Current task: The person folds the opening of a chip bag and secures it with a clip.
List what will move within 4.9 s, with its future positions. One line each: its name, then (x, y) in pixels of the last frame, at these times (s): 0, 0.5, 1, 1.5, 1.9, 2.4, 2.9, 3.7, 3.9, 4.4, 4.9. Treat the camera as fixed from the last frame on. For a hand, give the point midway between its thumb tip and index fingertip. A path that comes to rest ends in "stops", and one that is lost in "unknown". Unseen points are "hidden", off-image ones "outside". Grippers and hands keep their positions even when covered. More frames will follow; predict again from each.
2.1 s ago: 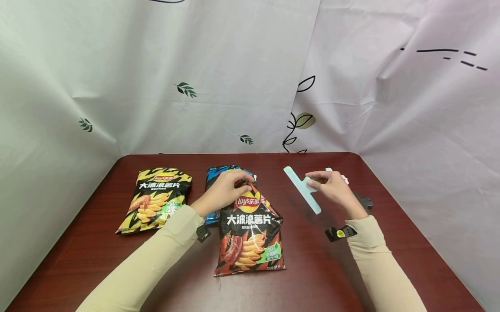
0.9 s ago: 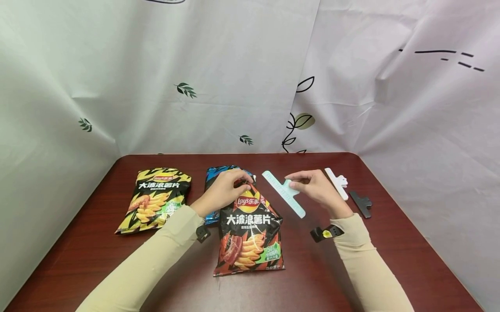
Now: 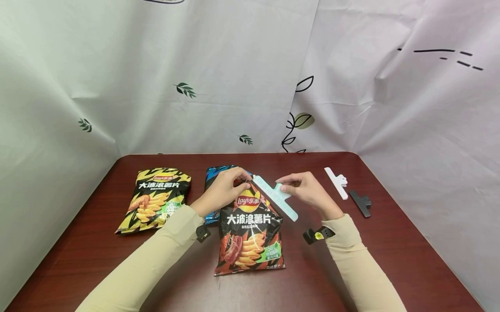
light blue bag clip: (277, 197) (274, 199) (273, 200) (272, 201) (271, 202) stops
right hand: (277, 187) (274, 189) (273, 190) (271, 191) (269, 192) (268, 193) stops

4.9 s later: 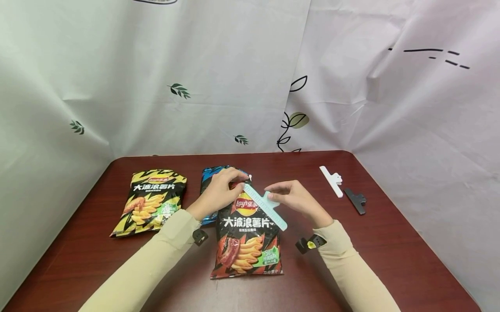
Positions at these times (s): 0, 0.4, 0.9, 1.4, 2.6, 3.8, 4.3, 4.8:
red chip bag: (247, 233) (252, 230) (262, 224) (272, 215) (278, 213) (287, 202) (290, 197) (293, 194)
light blue bag clip: (266, 205) (271, 203) (281, 200) (291, 193) (295, 189) (303, 177) (303, 173) (305, 170)
left hand: (243, 182) (243, 179) (241, 175) (243, 179) (256, 186) (266, 178) (268, 173) (269, 172)
right hand: (263, 195) (269, 193) (278, 190) (288, 183) (301, 194) (309, 181) (309, 176) (310, 174)

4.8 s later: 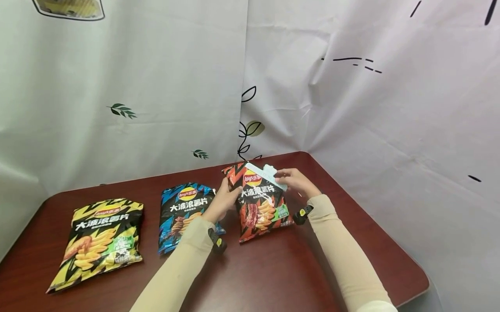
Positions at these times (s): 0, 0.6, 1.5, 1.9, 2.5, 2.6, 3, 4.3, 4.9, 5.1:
left hand: (232, 181) (232, 182) (234, 188) (234, 189) (236, 190) (238, 191) (234, 192) (193, 182) (170, 189) (163, 194)
right hand: (272, 177) (271, 179) (274, 184) (273, 184) (272, 186) (272, 186) (272, 187) (260, 168) (239, 171) (230, 174)

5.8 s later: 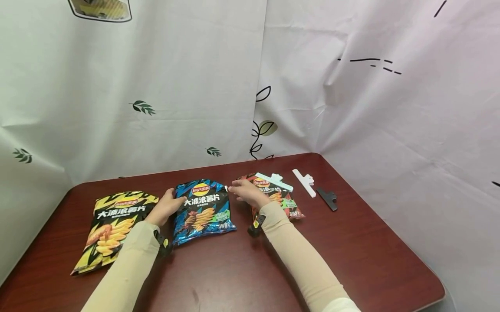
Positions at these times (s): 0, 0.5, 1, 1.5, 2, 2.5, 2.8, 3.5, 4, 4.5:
blue chip bag: (202, 211) (203, 210) (202, 211) (202, 210) (201, 208) (201, 207) (207, 205) (223, 211) (234, 220) (238, 223)
left hand: (171, 194) (171, 195) (171, 197) (170, 197) (169, 194) (168, 191) (173, 189) (189, 194) (200, 204) (205, 207)
right hand: (226, 187) (220, 194) (220, 197) (221, 197) (221, 194) (221, 189) (227, 187) (246, 192) (257, 201) (263, 205)

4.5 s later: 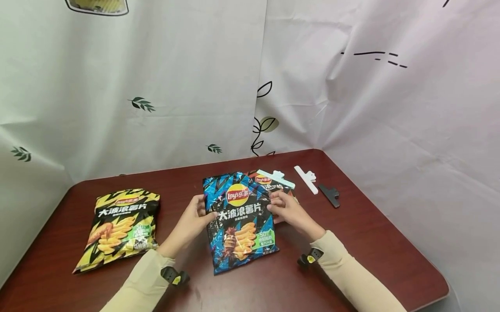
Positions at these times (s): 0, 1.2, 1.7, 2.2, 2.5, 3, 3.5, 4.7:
left hand: (206, 206) (205, 180) (221, 171) (229, 171) (233, 174) (235, 177) stops

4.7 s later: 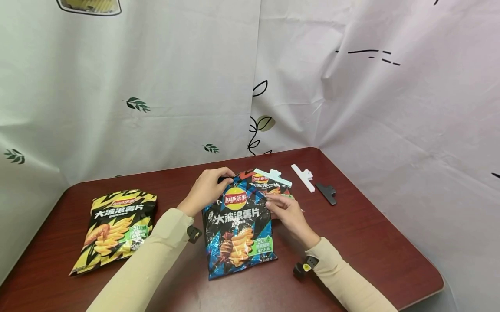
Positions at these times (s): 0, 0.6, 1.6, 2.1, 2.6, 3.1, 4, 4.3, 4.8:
right hand: (262, 201) (263, 203) (263, 206) (263, 207) (262, 209) (262, 208) (265, 200) (276, 190) (289, 182)

